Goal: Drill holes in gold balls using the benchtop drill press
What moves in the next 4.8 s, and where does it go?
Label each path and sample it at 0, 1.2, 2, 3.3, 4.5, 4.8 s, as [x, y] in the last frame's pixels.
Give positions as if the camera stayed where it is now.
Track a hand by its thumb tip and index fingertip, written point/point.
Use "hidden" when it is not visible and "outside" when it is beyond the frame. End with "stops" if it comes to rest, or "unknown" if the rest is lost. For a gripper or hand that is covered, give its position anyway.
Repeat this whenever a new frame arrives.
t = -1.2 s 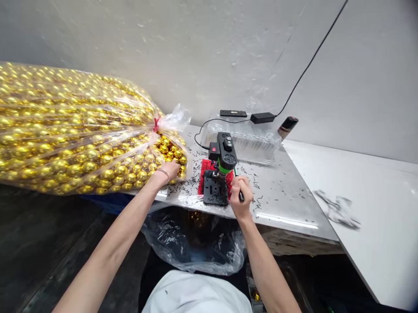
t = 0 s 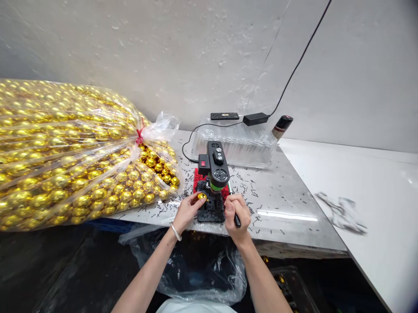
black drill press lever: [235, 217] [233, 219] [242, 209] [237, 215] stops
shiny gold ball: [202, 197] [211, 200] [208, 215] hidden hidden hidden
shiny gold ball: hidden hidden hidden [195, 198] [209, 200] [213, 202]
left hand: [205, 198]/[203, 192] [215, 205]/[212, 195] [213, 222]/[209, 207] [193, 193]/[195, 192] [212, 204]/[212, 196] [215, 204]/[213, 196]
right hand: [230, 205]/[224, 212] [229, 210]/[224, 216] [233, 197]/[229, 209] [230, 202]/[226, 213] stops

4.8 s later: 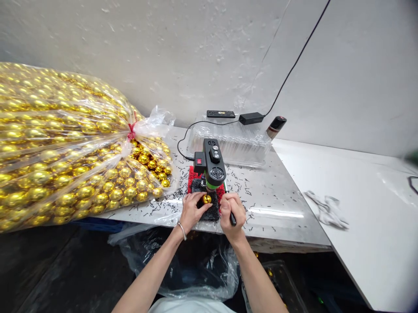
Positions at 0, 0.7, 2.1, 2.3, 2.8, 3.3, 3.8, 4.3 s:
black drill press lever: [231, 215] [233, 213] [237, 202] [237, 204] [236, 205] [237, 205] [238, 200] [238, 200]
shiny gold ball: [207, 200] [179, 207] [198, 211] [198, 211] [198, 214] [198, 215] [201, 216] [202, 216]
left hand: [210, 203]/[208, 194] [174, 206]/[181, 204] [195, 211]/[197, 205] [198, 211]/[197, 202] [204, 218]/[200, 205] [205, 221]/[200, 208] [205, 227]/[206, 219] [200, 224]/[191, 199]
right hand: [225, 202]/[221, 213] [226, 198]/[222, 210] [227, 208]/[236, 191] [232, 207]/[233, 192] [230, 206]/[232, 194] [229, 205]/[234, 192] [202, 220]/[196, 211] [200, 218]/[199, 204]

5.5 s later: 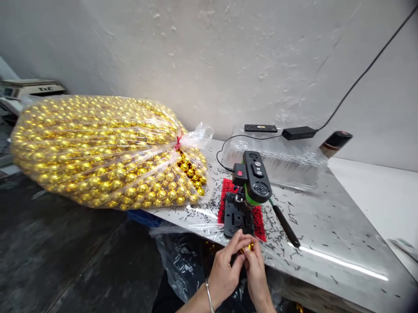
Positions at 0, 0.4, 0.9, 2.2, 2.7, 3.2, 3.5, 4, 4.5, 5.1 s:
black drill press lever: [286, 226] [286, 226] [286, 226] [286, 226] [286, 226] [286, 226] [286, 226] [287, 231] [287, 234] [285, 237]
shiny gold ball: [248, 248] [236, 236] [236, 231] hidden hidden hidden hidden hidden hidden hidden
shiny gold ball: hidden hidden hidden hidden [199, 180] [201, 189] [206, 194] [221, 206] [228, 207] [239, 215]
left hand: [244, 256]/[244, 229] [236, 243]/[236, 224] [235, 238]/[235, 222] [202, 187]/[201, 184] [198, 182]/[200, 174] [196, 186]/[200, 182] [203, 194]/[205, 193] [219, 204]/[222, 199] [230, 205]/[229, 201] [244, 221]/[241, 209]
right hand: [245, 246]/[242, 238] [242, 235]/[237, 223] [246, 232]/[236, 222] unknown

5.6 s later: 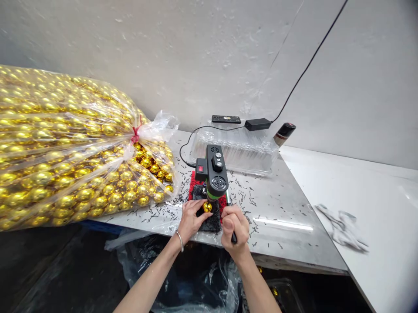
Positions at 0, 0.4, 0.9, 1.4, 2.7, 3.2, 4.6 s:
black drill press lever: [233, 231] [229, 232] [243, 220] [238, 225] [236, 227] [235, 230] [236, 226]
shiny gold ball: hidden hidden hidden hidden [203, 203] [207, 206] [201, 247]
left hand: [212, 214]/[209, 202] [212, 213]/[210, 202] [208, 219]/[205, 206] [171, 188]/[174, 185] [205, 206]/[203, 196] [210, 211]/[208, 201] [200, 254]/[199, 233]
right hand: [227, 220]/[220, 228] [226, 223]/[219, 228] [236, 206]/[231, 222] [232, 212]/[227, 227] [231, 214]/[226, 228] [231, 217]/[224, 229] [231, 213]/[226, 228]

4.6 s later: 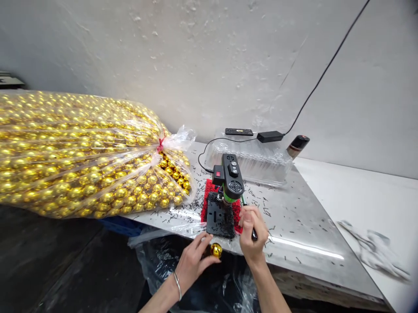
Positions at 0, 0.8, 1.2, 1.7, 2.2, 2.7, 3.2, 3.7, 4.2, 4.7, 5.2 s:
black drill press lever: [251, 230] [250, 232] [250, 233] [249, 233] [249, 233] [248, 234] [244, 235] [256, 226] [250, 231] stops
shiny gold ball: hidden [191, 185] [209, 206] [220, 213] [220, 214] [221, 213] [221, 213] [219, 214] hidden hidden hidden
left hand: [216, 257]/[214, 236] [191, 184]/[192, 181] [214, 205]/[211, 203] [223, 217]/[222, 209] [222, 218]/[222, 209] [223, 217]/[222, 209] [224, 218]/[222, 209] [224, 222]/[222, 212] [196, 200]/[197, 193] [188, 184]/[187, 178] [204, 206]/[200, 196]
right hand: [247, 216]/[242, 229] [245, 219]/[240, 231] [245, 219]/[240, 232] [244, 220]/[239, 229] [243, 220]/[239, 230] [243, 222]/[237, 230] [241, 226]/[233, 230] [249, 213]/[242, 222] [245, 218]/[241, 230] stops

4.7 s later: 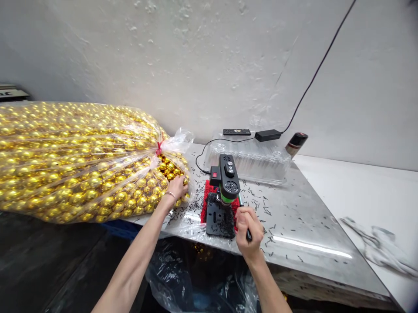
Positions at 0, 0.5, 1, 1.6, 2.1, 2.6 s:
shiny gold ball: hidden [196, 202] [199, 206] [200, 209] [216, 210] [222, 213]
left hand: [187, 185]/[187, 180] [203, 206]/[199, 197] [196, 202]/[202, 199] [199, 203]/[201, 202] [220, 213]/[217, 205] [224, 218]/[222, 209]

